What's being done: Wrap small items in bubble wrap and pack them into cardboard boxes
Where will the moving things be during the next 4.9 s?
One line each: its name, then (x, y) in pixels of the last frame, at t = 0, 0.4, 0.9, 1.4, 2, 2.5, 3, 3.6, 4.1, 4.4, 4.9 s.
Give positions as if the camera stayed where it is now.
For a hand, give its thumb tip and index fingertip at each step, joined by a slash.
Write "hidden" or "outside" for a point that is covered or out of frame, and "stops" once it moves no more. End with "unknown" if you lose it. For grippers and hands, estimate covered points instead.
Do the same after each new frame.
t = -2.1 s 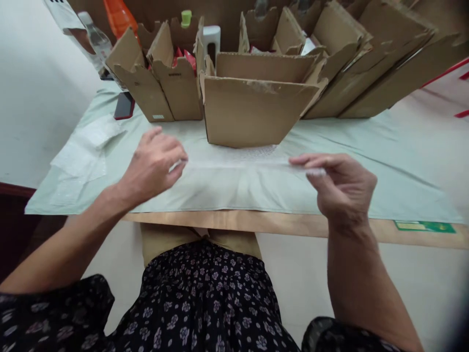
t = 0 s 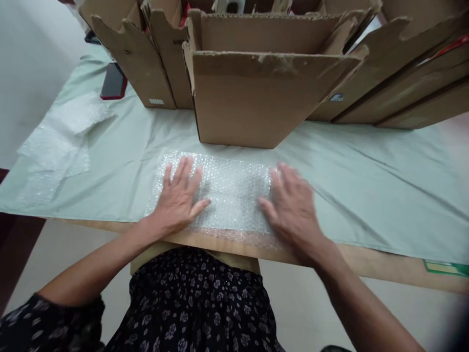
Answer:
long bubble wrap sheet: (220, 200) (223, 199) (224, 198) (234, 199) (232, 197) (248, 204) (256, 214) (202, 201) (210, 196) (213, 196) (215, 203)
left hand: (206, 199)/(203, 168) (186, 200)/(185, 173) (186, 232)/(194, 202) (177, 186)/(176, 187) (177, 185)/(170, 185) (206, 194)/(210, 177) (247, 224)/(254, 221) (194, 183)/(196, 169) (187, 187)/(189, 166) (187, 185)/(182, 165) (187, 186)/(181, 188)
right hand: (257, 198)/(265, 170) (288, 222)/(286, 197) (294, 235)/(282, 230) (301, 206)/(302, 208) (285, 197)/(289, 200) (306, 207)/(318, 184) (309, 214)/(308, 188) (217, 184)/(220, 164) (234, 209)/(226, 205) (243, 206)/(239, 199) (242, 196)/(248, 197)

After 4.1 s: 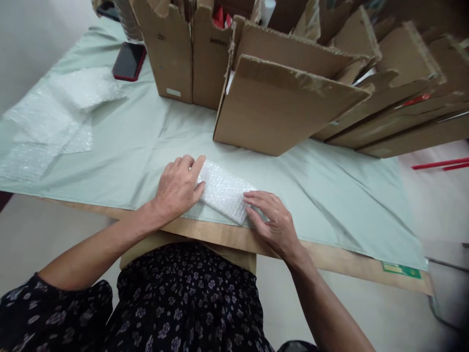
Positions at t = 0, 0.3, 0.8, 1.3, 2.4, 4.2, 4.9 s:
long bubble wrap sheet: (223, 192) (221, 191) (222, 197) (220, 194) (218, 202) (282, 88) (233, 110)
open cardboard box: (277, 93) (277, 93) (277, 93) (277, 93) (277, 93) (277, 93) (276, 120)
left hand: (198, 180)/(202, 159) (197, 178)/(194, 158) (199, 179)/(194, 180) (201, 187)/(196, 165) (196, 195)/(201, 197) (265, 61)/(257, 68) (242, 136)/(225, 109)
right hand: (244, 206)/(236, 201) (252, 204)/(248, 197) (251, 195)/(256, 196) (264, 220)/(260, 200) (247, 223)/(239, 206) unknown

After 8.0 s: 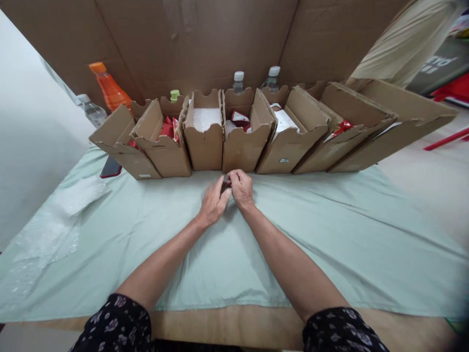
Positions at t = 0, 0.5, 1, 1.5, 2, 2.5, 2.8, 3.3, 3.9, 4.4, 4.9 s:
cardboard box with red snack packets: (166, 137) (166, 137) (152, 138) (166, 215) (225, 216) (220, 188) (222, 176) stops
bubble wrap sheet: (59, 210) (59, 210) (59, 210) (59, 210) (59, 210) (59, 210) (59, 210) (59, 210) (63, 212) (84, 237) (159, 255)
left hand: (229, 190)/(226, 176) (188, 229)/(194, 220) (174, 212)/(175, 203) (157, 210)/(147, 196) (180, 230)/(184, 221) (186, 228)/(185, 207) (192, 231)/(187, 201) (176, 223)/(174, 204) (98, 214)/(85, 201) (99, 242)/(100, 225) (192, 252)/(199, 236)
right hand: (231, 171)/(227, 177) (218, 175)/(217, 177) (167, 142)/(166, 144) (231, 220)/(232, 220) (262, 259)/(266, 252) (255, 208)/(255, 202) (255, 204)/(260, 203) (258, 205)/(260, 201) (260, 205)/(261, 202) (260, 204)/(260, 202) (251, 219)/(251, 215)

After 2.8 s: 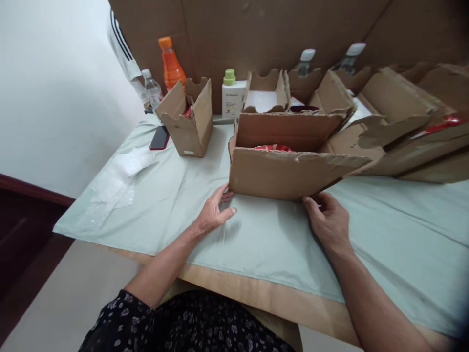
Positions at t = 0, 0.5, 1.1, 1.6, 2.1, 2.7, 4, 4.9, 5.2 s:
bubble wrap sheet: (121, 171) (121, 171) (122, 174) (140, 196) (207, 224) (218, 262) (224, 248) (204, 229) (206, 236)
left hand: (235, 209)/(230, 182) (218, 200)/(218, 182) (149, 181)/(140, 168) (156, 201)/(157, 188) (238, 226)/(247, 213) (258, 271)/(268, 271) (236, 210)/(227, 184) (221, 207)/(224, 195) (228, 221)/(234, 211)
right hand: (304, 197)/(308, 198) (306, 199)/(307, 197) (308, 200)/(308, 197) (308, 199)/(307, 197) (300, 209)/(298, 207) (265, 241)/(257, 240) (303, 209)/(299, 205) (271, 217)/(271, 210) (274, 219)/(269, 210)

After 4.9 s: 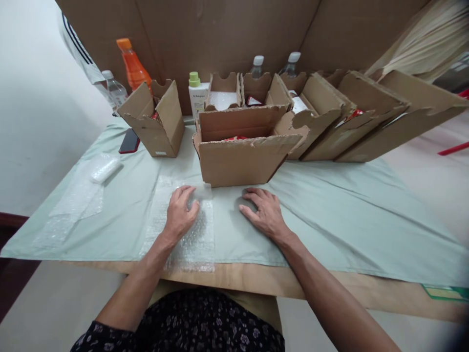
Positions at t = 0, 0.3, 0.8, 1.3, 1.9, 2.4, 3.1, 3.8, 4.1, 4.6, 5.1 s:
bubble wrap sheet: (180, 225) (183, 231) (201, 250) (236, 238) (229, 229) (232, 226) (229, 227) stops
left hand: (195, 201)/(197, 190) (203, 214)/(208, 204) (228, 262)/(239, 251) (205, 230)/(210, 220) (198, 209)/(204, 209) (218, 223)/(222, 210) (218, 221)/(222, 210) (166, 206)/(170, 198) (99, 179)/(90, 166) (105, 181)/(95, 169) (119, 186)/(115, 173)
right hand: (241, 204)/(241, 198) (243, 206)/(239, 198) (235, 212)/(233, 207) (281, 220)/(278, 217) (270, 228)/(266, 213) (270, 227)/(266, 215) (254, 221)/(254, 209) (254, 219)/(255, 206) (256, 219)/(259, 207) stops

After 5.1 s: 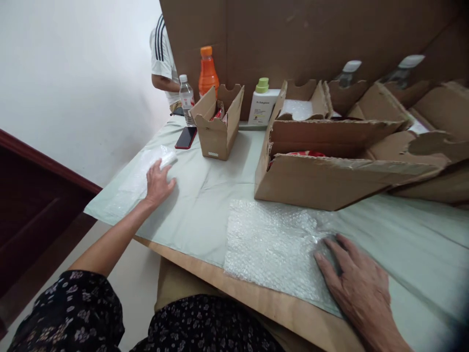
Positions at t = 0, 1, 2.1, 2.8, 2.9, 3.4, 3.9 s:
bubble wrap sheet: (280, 249) (281, 250) (294, 247) (274, 248) (278, 250) (290, 258) (287, 247)
left hand: (172, 179)/(170, 167) (265, 262)/(281, 245) (250, 248)/(266, 242) (266, 292)/(275, 260) (264, 296)/(273, 262) (253, 253)/(252, 254) (246, 228)/(241, 233)
right hand: (318, 250)/(320, 237) (322, 255)/(313, 237) (337, 270)/(335, 240) (343, 297)/(329, 288) (347, 296)/(336, 291) (359, 317)/(350, 279) (345, 273)/(339, 261)

